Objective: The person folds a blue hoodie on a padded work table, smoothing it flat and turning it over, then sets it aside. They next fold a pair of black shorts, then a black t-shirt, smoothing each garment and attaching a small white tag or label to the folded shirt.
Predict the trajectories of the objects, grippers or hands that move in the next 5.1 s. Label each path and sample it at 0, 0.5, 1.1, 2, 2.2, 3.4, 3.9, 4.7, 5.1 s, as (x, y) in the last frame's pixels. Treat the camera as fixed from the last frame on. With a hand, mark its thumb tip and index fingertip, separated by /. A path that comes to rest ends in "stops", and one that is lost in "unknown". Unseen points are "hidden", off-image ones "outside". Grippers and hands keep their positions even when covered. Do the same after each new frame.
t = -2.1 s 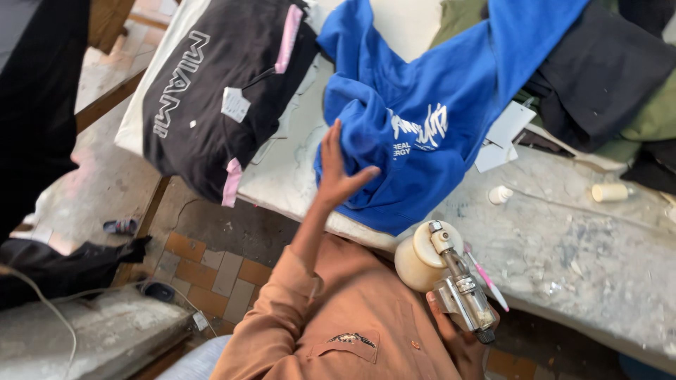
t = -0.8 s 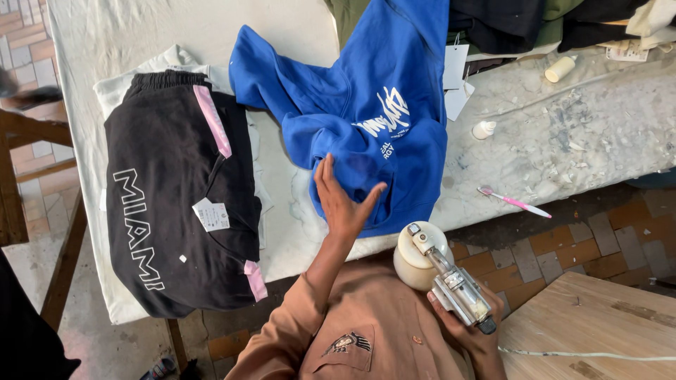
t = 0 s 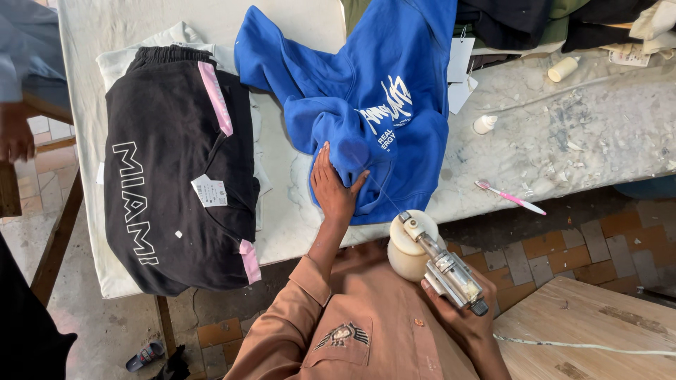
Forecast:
metal spray gun with plastic tank: (433, 261) (437, 262) (431, 257) (435, 255) (433, 251) (433, 244) (428, 250) (436, 253) (434, 262)
left hand: (370, 171)/(325, 146) (369, 172)/(325, 146) (370, 171)/(327, 146) (372, 174)/(328, 146) (372, 175)/(322, 145) (376, 171)/(333, 125) stops
right hand: (426, 282)/(436, 268) (430, 283)/(439, 269) (427, 275)/(437, 262) (430, 273)/(441, 265) (428, 271)/(440, 263) (427, 266)/(439, 256) (422, 269)/(434, 262) (428, 273)/(439, 271) (429, 279)/(441, 271)

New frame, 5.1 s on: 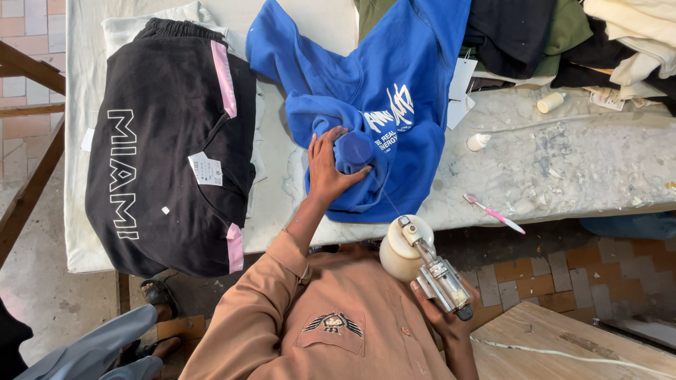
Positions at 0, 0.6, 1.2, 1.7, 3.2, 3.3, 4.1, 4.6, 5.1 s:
blue hoodie with white print: (374, 109) (375, 108) (381, 104) (386, 105) (412, 101) (414, 101) (404, 104) (403, 108) (415, 108)
metal spray gun with plastic tank: (423, 266) (435, 250) (566, 167) (549, 147) (563, 159) stops
left hand: (368, 170)/(339, 127) (367, 169)/(339, 127) (349, 168)/(328, 146) (329, 158)/(311, 142) (444, 203)/(454, 195) (443, 213)/(458, 195) (420, 215)/(424, 208) (417, 216)/(419, 212) (416, 221)/(418, 212)
right hand: (415, 283)/(427, 277) (425, 268)/(435, 262) (547, 173)/(579, 170) (532, 165)/(556, 169) (439, 211)/(444, 197) (443, 209)/(449, 199) (439, 218)/(417, 225) (426, 223)/(409, 232) (435, 229)/(438, 223)

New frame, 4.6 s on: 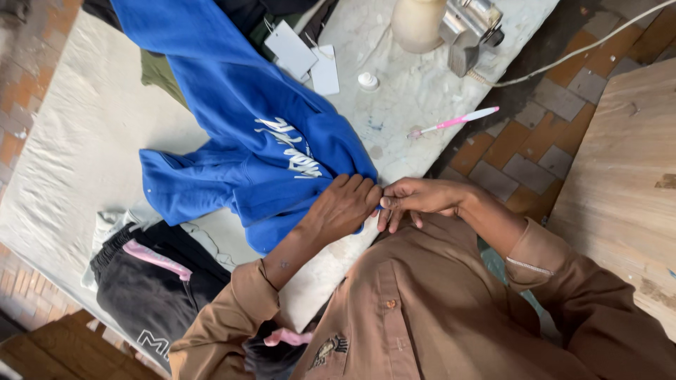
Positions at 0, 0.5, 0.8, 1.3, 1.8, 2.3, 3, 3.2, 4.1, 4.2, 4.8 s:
blue hoodie with white print: (259, 148) (266, 139) (265, 133) (268, 132) (275, 133) (251, 165) (254, 136) (236, 130) (257, 160) (257, 160) (252, 170)
open cream plastic jar: hidden hidden hidden hidden hidden hidden hidden (267, 239) (387, 116) (392, 105) (373, 100)
left hand: (369, 203)/(367, 198) (374, 205)/(369, 197) (379, 198)/(369, 196) (376, 191)/(368, 187) (377, 191)/(373, 179) (303, 205)/(295, 184) (251, 217)/(261, 217) (226, 219)/(242, 210) (324, 281)/(320, 238) (296, 256)/(292, 228) (175, 242)/(159, 251)
right hand: (382, 199)/(381, 214) (396, 193)/(395, 185) (385, 189)/(398, 177) (384, 193)/(394, 182) (380, 189)/(387, 192) (407, 157)/(404, 141) (286, 111)/(282, 87) (265, 183)/(258, 166) (388, 115)/(403, 78) (392, 100)/(408, 63) (371, 97)/(387, 52)

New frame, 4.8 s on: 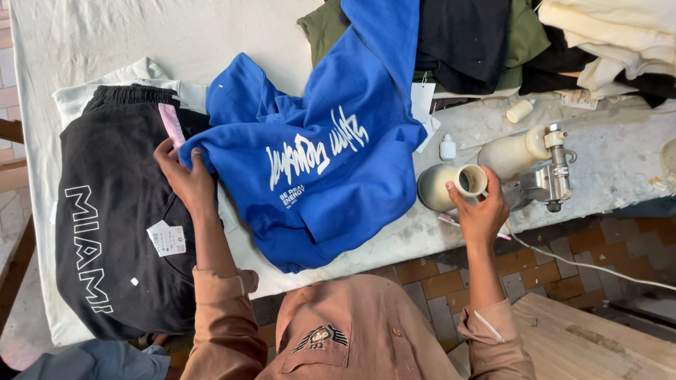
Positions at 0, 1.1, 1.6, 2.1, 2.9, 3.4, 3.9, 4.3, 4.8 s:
blue hoodie with white print: (322, 153) (333, 153) (88, 176) (282, 124) (308, 140) (308, 159) (326, 190) (324, 184) (319, 177)
left hand: (202, 147)/(180, 141) (242, 168)/(280, 160) outside/(58, 75) unknown
right hand: (448, 183)/(481, 167) (342, 228)/(335, 215) (266, 347)/(243, 324) (399, 146)/(399, 130) (351, 217)/(341, 202) (393, 223)/(392, 212) (423, 279)/(435, 271) (357, 228)/(360, 211) (361, 262)/(362, 246)

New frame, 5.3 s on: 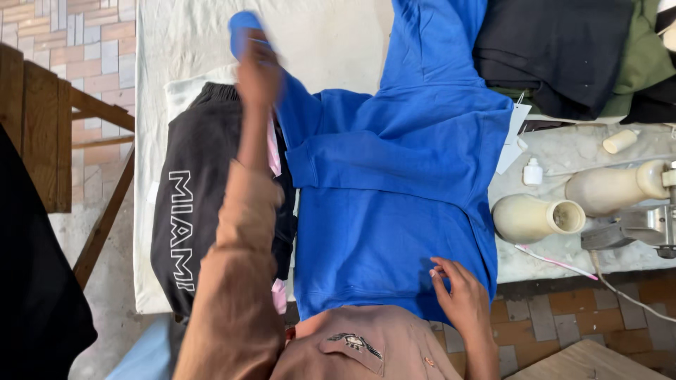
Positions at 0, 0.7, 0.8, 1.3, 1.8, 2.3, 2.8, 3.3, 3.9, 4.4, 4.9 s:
blue hoodie with white print: (393, 190) (407, 193) (405, 194) (398, 188) (400, 207) (402, 214) (404, 214) (424, 225) (393, 210) (406, 214) (398, 161)
left hand: (277, 59)/(272, 42) (353, 169)/(358, 151) (368, 134)/(360, 110) (371, 219)/(377, 204) (363, 205)/(338, 189) (338, 207)/(345, 193) (372, 220)/(378, 210) (387, 119)/(392, 108) (309, 309)/(283, 318) (292, 298)/(291, 286) (371, 248)/(378, 218)
right hand: (432, 272)/(433, 258) (455, 204)/(467, 193) (447, 169)/(456, 159) (409, 89)/(411, 75) (399, 255)/(395, 228) (373, 241)/(377, 228) (379, 232)/(384, 230) (523, 309)/(528, 308) (465, 312)/(467, 302) (522, 314)/(510, 289) (521, 111)/(513, 98)

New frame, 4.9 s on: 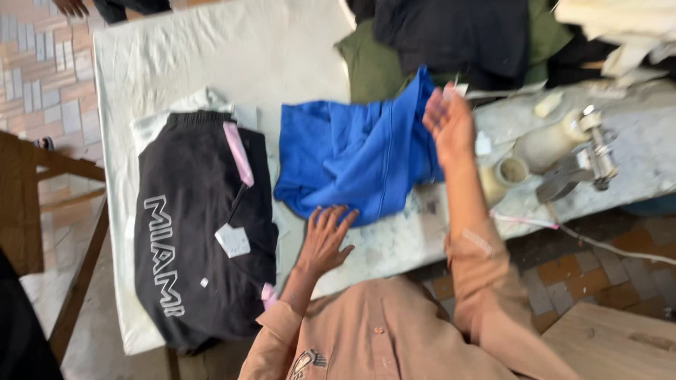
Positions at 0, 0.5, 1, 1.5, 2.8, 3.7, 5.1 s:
blue hoodie with white print: (359, 153) (369, 146) (367, 150) (366, 147) (370, 155) (371, 152) outside
left hand: (352, 240)/(352, 209) (289, 129)/(284, 134) (264, 131)/(254, 128) (271, 185)/(254, 163) (357, 172)/(345, 155) (323, 179)/(317, 189) (375, 161)/(379, 165)
right hand: (454, 89)/(446, 81) (404, 192)/(414, 178) (466, 134)/(475, 127) (453, 116)/(463, 123) (375, 155)/(408, 120) (423, 186)/(447, 181) (638, 38)/(640, 12)

